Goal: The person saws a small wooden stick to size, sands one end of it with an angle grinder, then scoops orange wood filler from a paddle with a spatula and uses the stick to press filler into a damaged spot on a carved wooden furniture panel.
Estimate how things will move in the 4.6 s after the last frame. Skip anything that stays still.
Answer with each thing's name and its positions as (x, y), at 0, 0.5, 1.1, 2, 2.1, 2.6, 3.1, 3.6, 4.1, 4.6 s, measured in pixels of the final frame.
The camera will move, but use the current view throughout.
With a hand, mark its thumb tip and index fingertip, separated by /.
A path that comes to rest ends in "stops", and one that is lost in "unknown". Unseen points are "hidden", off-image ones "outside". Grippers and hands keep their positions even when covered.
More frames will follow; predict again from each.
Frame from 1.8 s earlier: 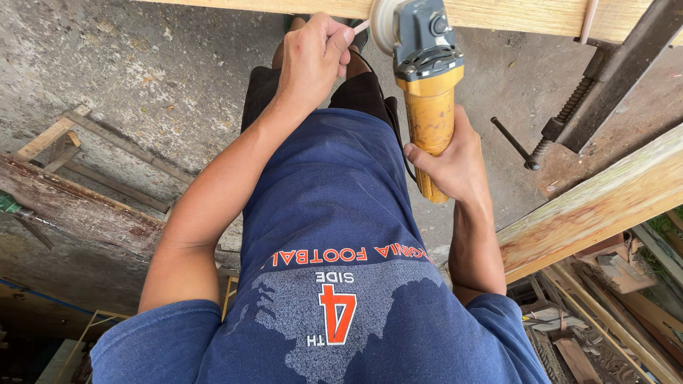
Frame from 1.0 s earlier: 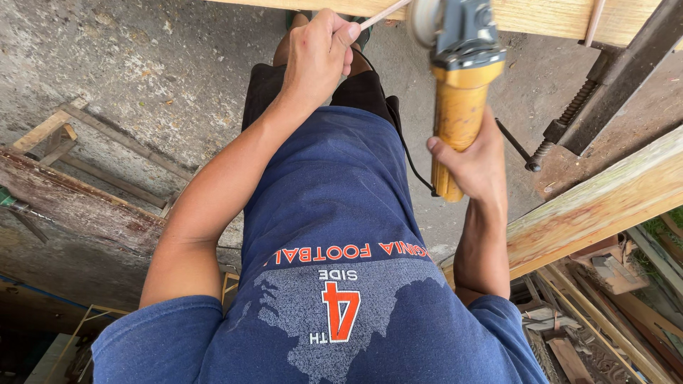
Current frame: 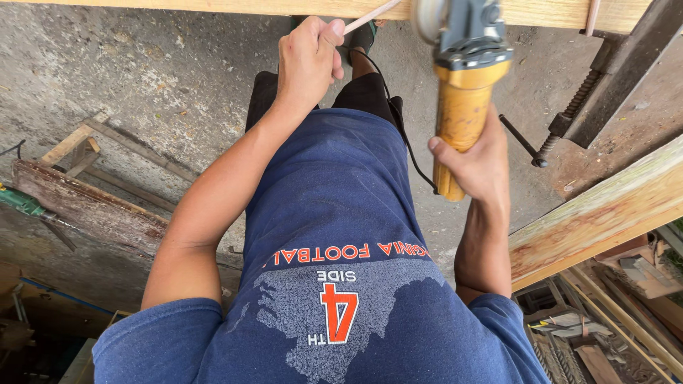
yellow angle grinder: (466, 87) (469, 80) (456, 80) (493, 85) (490, 86) (484, 80) (507, 42) outside outside outside
small wooden stick: (364, 19) (363, 16) (357, 14) (318, 2) outside outside (407, 39) (468, 59) (461, 31) outside
left hand: (339, 21)/(336, 45) (338, 16)/(336, 43) (330, 11)/(333, 43) (321, 15)/(306, 9) (317, 2)/outside (350, 13)/outside (405, 78)/(430, 62) (453, 123)/(501, 55) (474, 142)/(508, 20) outside
right hand: (432, 141)/(458, 105) (434, 134)/(458, 99) (425, 135)/(449, 99) (449, 139)/(472, 106) (446, 138)/(468, 106) (440, 133)/(465, 99) (454, 104)/(475, 72) (505, 10)/outside (587, 14)/outside outside

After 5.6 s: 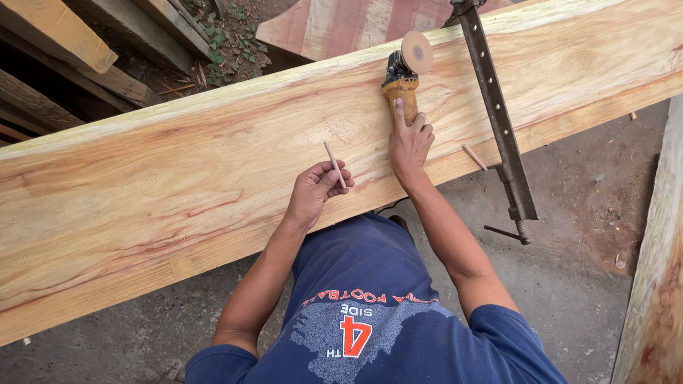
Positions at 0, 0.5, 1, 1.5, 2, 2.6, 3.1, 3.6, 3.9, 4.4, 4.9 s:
small wooden stick: (335, 165) (336, 165) (338, 175) (371, 185) (414, 118) hidden hidden (489, 212) (491, 296) outside outside
left hand: (336, 170)/(343, 165) (335, 171)/(344, 165) (341, 182)/(344, 177) (372, 194)/(373, 190) (407, 129)/(403, 125) (397, 173)/(397, 166) (454, 190)/(458, 182) (486, 220)/(496, 211) (487, 299)/(514, 295) outside outside
right hand: (395, 123)/(396, 82) (385, 135)/(405, 93) (385, 141)/(426, 112) (461, 237)/(456, 229) outside outside outside outside outside outside outside

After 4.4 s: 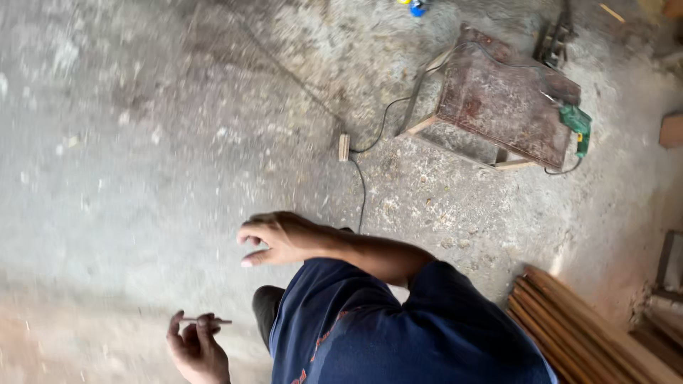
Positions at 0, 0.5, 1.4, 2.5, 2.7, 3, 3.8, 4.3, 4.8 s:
small wooden stick: (205, 321) (158, 195) outside outside outside outside outside outside hidden
left hand: (204, 322)/(184, 314) (156, 190)/(143, 185) outside outside outside outside outside outside outside
right hand: (247, 267)/(247, 243) (205, 187)/(214, 168) outside outside outside outside outside outside outside

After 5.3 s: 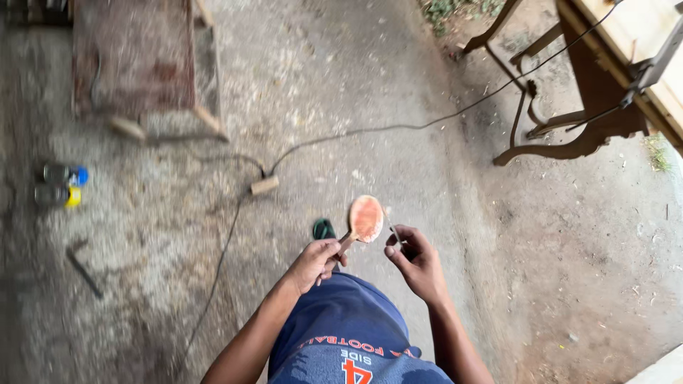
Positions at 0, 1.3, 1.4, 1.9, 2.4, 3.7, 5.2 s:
round orange-stained wooden paddle: (365, 220) outside outside outside outside outside outside
black-handled metal spatula: (397, 237) outside outside outside outside outside outside
left hand: (339, 245)/(351, 248) outside outside outside outside outside outside
right hand: (388, 253)/(393, 236) outside outside outside outside outside outside

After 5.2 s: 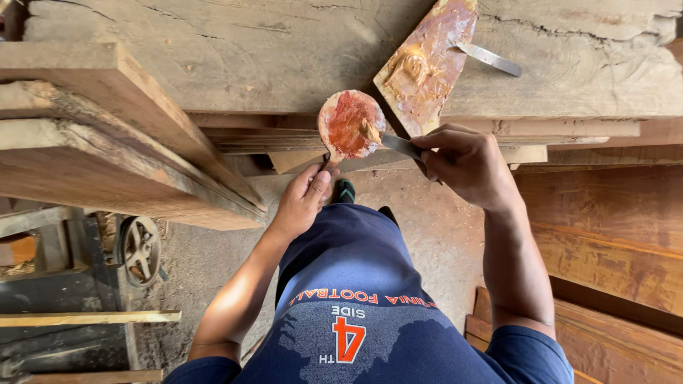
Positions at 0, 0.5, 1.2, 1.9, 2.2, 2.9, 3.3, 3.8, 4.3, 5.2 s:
round orange-stained wooden paddle: (350, 126) (378, 197) outside outside outside outside outside outside outside outside
black-handled metal spatula: (401, 145) (401, 211) outside outside outside outside outside outside outside outside
left hand: (325, 174)/(338, 176) (332, 236)/(343, 237) outside/(471, 383) outside outside outside outside outside outside outside
right hand: (426, 154)/(415, 144) (432, 235)/(413, 216) outside outside outside outside outside outside outside outside

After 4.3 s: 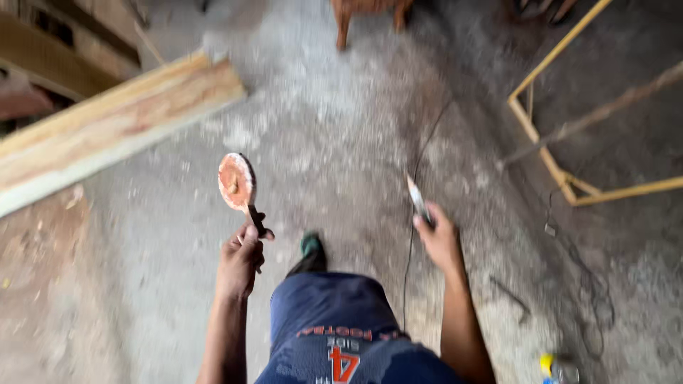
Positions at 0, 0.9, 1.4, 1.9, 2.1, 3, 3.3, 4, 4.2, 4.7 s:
round orange-stained wooden paddle: (237, 182) outside outside outside stops
black-handled metal spatula: (419, 203) outside outside outside outside outside stops
left hand: (252, 230)/(264, 220) outside outside outside outside outside outside outside outside outside
right hand: (417, 220)/(424, 206) outside outside outside outside outside outside outside outside outside

